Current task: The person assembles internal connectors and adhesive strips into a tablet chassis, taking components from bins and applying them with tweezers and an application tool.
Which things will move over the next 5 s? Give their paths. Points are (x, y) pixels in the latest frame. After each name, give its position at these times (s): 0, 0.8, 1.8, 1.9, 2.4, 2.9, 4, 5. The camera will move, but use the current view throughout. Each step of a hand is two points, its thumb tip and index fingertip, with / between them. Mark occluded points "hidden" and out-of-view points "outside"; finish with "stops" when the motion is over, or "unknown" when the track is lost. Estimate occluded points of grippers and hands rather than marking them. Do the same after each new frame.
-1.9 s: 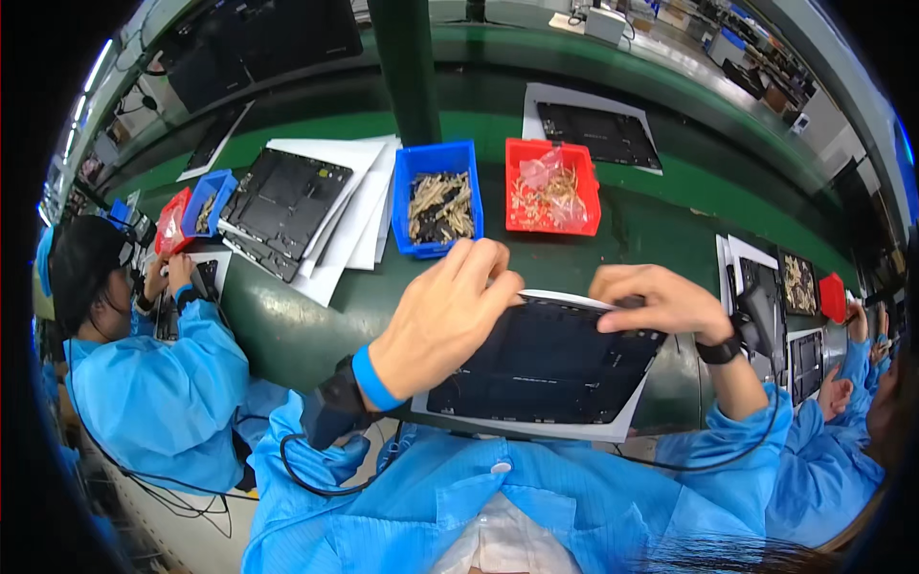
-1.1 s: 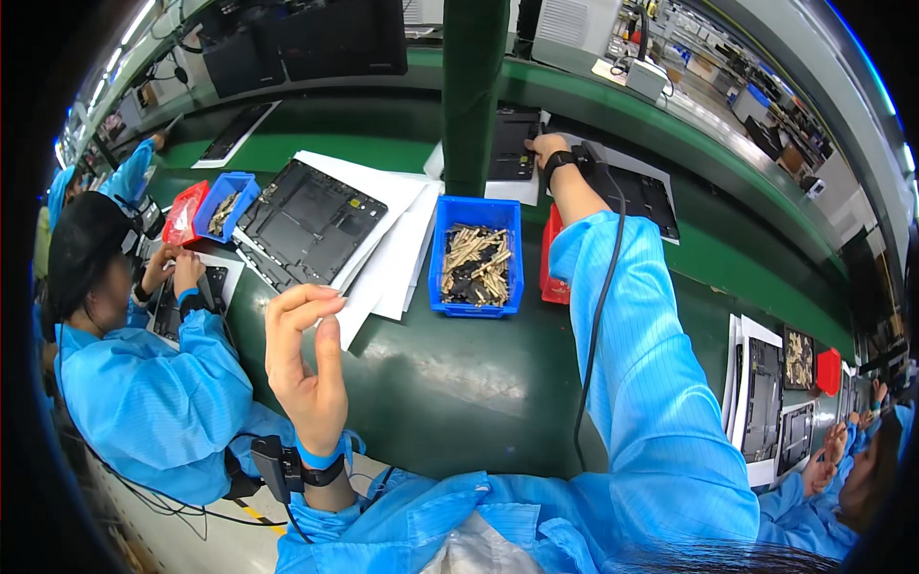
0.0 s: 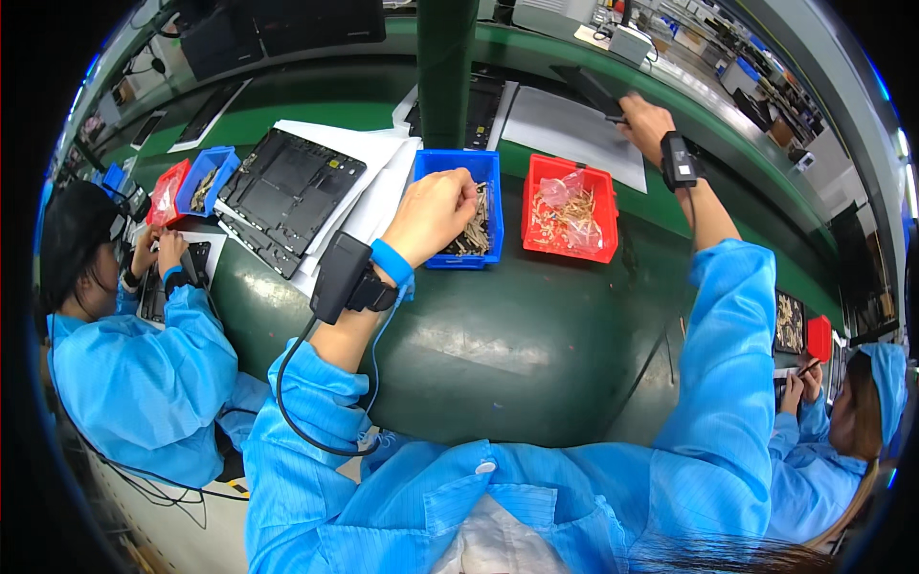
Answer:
black tablet chassis: (593, 92) (674, 250) (537, 115) (536, 115) (532, 105) (614, 130) (520, 376) (520, 376)
white protective sheet: (572, 133) (572, 133) (572, 133) (572, 133) (492, 113) (581, 117) (505, 433) (505, 433)
thin gold and black adhesive strip: hidden hidden hidden hidden (452, 183) (444, 179) (544, 343) (553, 339)
black tweezers: hidden (725, 372) (553, 147) (548, 150) (602, 182) (717, 273) (611, 353) (597, 358)
left hand: (468, 201)/(465, 200) (469, 190)/(464, 188) (464, 201)/(465, 191) (461, 199)/(463, 184) (452, 192)/(453, 175) (429, 169)/(429, 165) (517, 336)/(517, 339) (534, 346)/(544, 335)
right hand: (620, 125)/(623, 109) (728, 324)/(732, 299) (554, 167)/(557, 145) (553, 165)/(554, 142) (560, 132)/(557, 116) (699, 257)/(691, 209) (566, 351)/(558, 355) (555, 351)/(558, 344)

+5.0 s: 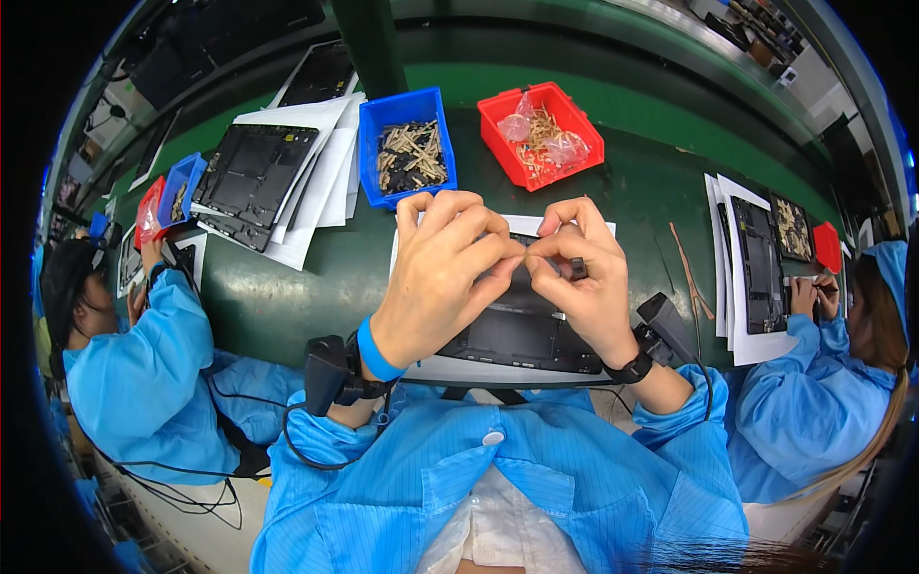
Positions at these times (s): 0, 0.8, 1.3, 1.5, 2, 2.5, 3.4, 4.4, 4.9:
thin gold and black adhesive strip: (524, 254) (525, 217) (542, 159) (539, 148) (531, 134) (528, 146) (525, 141) (518, 157) (535, 213)
black tweezers: (577, 268) (572, 286) (577, 184) (575, 153) (569, 131) (570, 125) (580, 172) (570, 181) (579, 173)
left hand: (504, 264)/(510, 250) (530, 232)/(528, 236) (535, 171)/(524, 170) (528, 148)/(525, 155) (521, 143)/(518, 149) (517, 143)/(513, 150) (521, 156)/(513, 129) (510, 164)/(504, 159) (513, 183)/(517, 187)
right hand: (529, 268)/(531, 259) (564, 258)/(556, 239) (564, 181)/(552, 163) (562, 157)/(565, 135) (544, 144)/(538, 124) (548, 134)/(553, 122) (534, 148)/(537, 128) (520, 170)/(524, 148) (532, 194)/(529, 170)

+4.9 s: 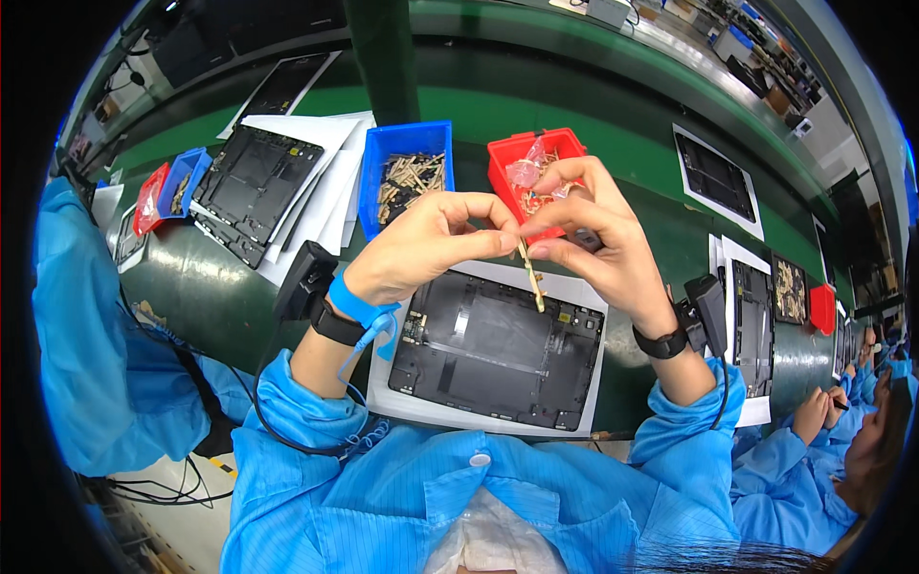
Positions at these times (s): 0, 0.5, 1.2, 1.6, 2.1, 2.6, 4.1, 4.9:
thin gold and black adhesive strip: (531, 276) (530, 291) (497, 282) (482, 293) (481, 289) (469, 278) (459, 277) (475, 279)
black tweezers: (582, 240) (574, 244) (542, 314) (521, 355) (528, 346) (528, 280) (516, 284) (534, 286)
left hand: (513, 242)/(516, 244) (525, 257)/(529, 263) (461, 265)/(464, 274) (461, 283)/(468, 294) (452, 289)/(457, 300) (419, 337)/(422, 303) (432, 317)/(450, 283) (433, 312)/(463, 284)
right hand: (531, 255)/(531, 230) (532, 275)/(539, 251) (581, 236)/(585, 235) (500, 358)/(510, 337) (507, 348)/(516, 335) (495, 281)/(501, 274) (484, 284)/(493, 276) (503, 290)/(510, 275)

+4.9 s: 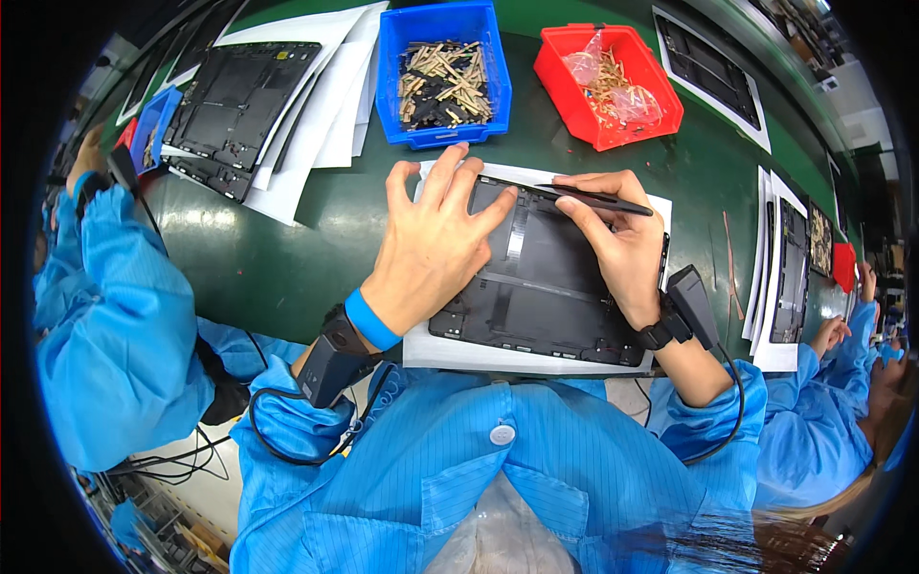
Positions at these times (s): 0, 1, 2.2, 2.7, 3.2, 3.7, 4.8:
thin gold and black adhesive strip: (526, 188) (533, 188) (536, 192) (549, 195) stops
black tweezers: (600, 199) (602, 195) (596, 199) (625, 209) (623, 203) (619, 206) (614, 212)
left hand: (472, 228)/(510, 194) (469, 226)/(514, 193) (472, 225)/(521, 196) (471, 223)/(522, 196) (473, 222)/(524, 195) (475, 223)/(530, 198) (489, 234)/(529, 203)
right hand: (562, 202)/(571, 185) (563, 193)/(571, 185) (560, 199)/(571, 188) (587, 204)/(597, 194) (584, 198)/(593, 189) (582, 200)/(589, 193) (577, 205)/(585, 197)

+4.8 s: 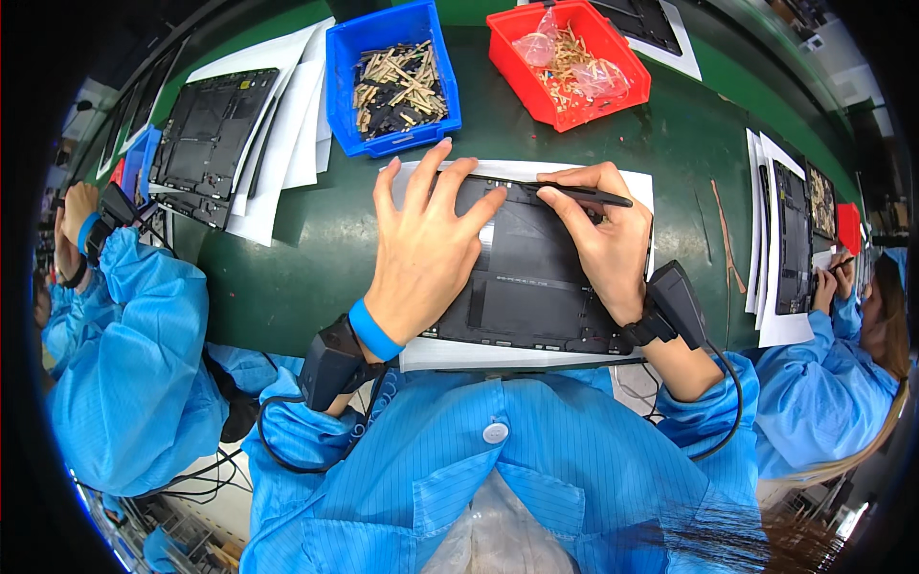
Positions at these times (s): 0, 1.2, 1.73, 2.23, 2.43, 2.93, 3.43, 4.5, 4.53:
black tweezers: (586, 194) (584, 194) (582, 195) (539, 238) (541, 239) (553, 231) (578, 212) stops
left hand: (462, 231)/(497, 196) (441, 218)/(479, 182) (437, 211)/(468, 178) (513, 183)/(527, 172) (509, 184)/(526, 178) (504, 184)/(512, 176) (463, 67)/(470, 49) (504, 178)/(500, 173) (505, 178)/(500, 173)
right hand: (545, 192)/(554, 183) (546, 192)/(559, 183) (543, 195)/(556, 184) (534, 250)/(536, 242) (536, 256)/(536, 246) (538, 227)/(549, 223) (543, 203)/(559, 196) stops

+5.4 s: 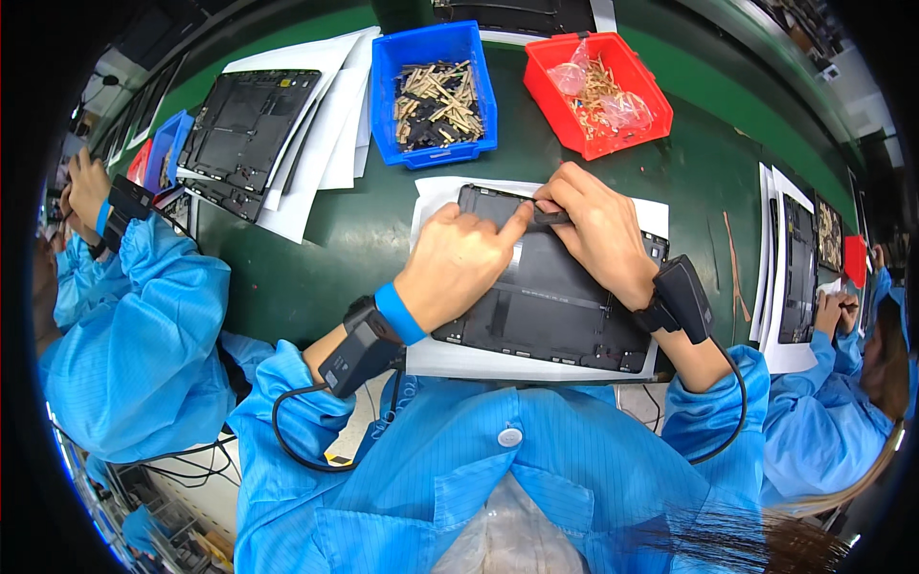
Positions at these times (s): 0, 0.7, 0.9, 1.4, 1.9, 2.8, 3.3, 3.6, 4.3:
black tablet chassis: (546, 284) (546, 284) (546, 284) (538, 296) (536, 294) (644, 207) (624, 14) (617, 22) outside
white protective sheet: (488, 366) (488, 366) (488, 366) (485, 372) (492, 378) (563, 335) (631, 62) (643, 79) outside
black tablet chassis: (524, 13) (524, 13) (524, 13) (524, 13) (524, 13) (524, 13) (524, 13) (524, 13) outside
white protective sheet: (603, 17) (603, 17) (603, 17) (603, 17) (603, 17) (603, 17) (603, 17) (603, 17) outside
black tweezers: (551, 218) (533, 221) (519, 214) (510, 233) hidden hidden hidden (670, 26) outside
left hand: (504, 241)/(529, 210) (481, 235)/(502, 203) (483, 237)/(501, 209) (482, 214)/(483, 200) (471, 212)/(473, 201) (461, 167)/(461, 33) (502, 317)/(531, 297) (469, 60)/(473, 45) (501, 35)/(499, 32)
right hand: (552, 216)/(549, 199) (538, 206)/(543, 199) (520, 206)/(531, 196) (520, 213)/(516, 202) (598, 221)/(592, 210) (707, 172)/(689, 124) (659, 19)/(674, 27) (653, 27)/(670, 30) (525, 3)/(538, 20)

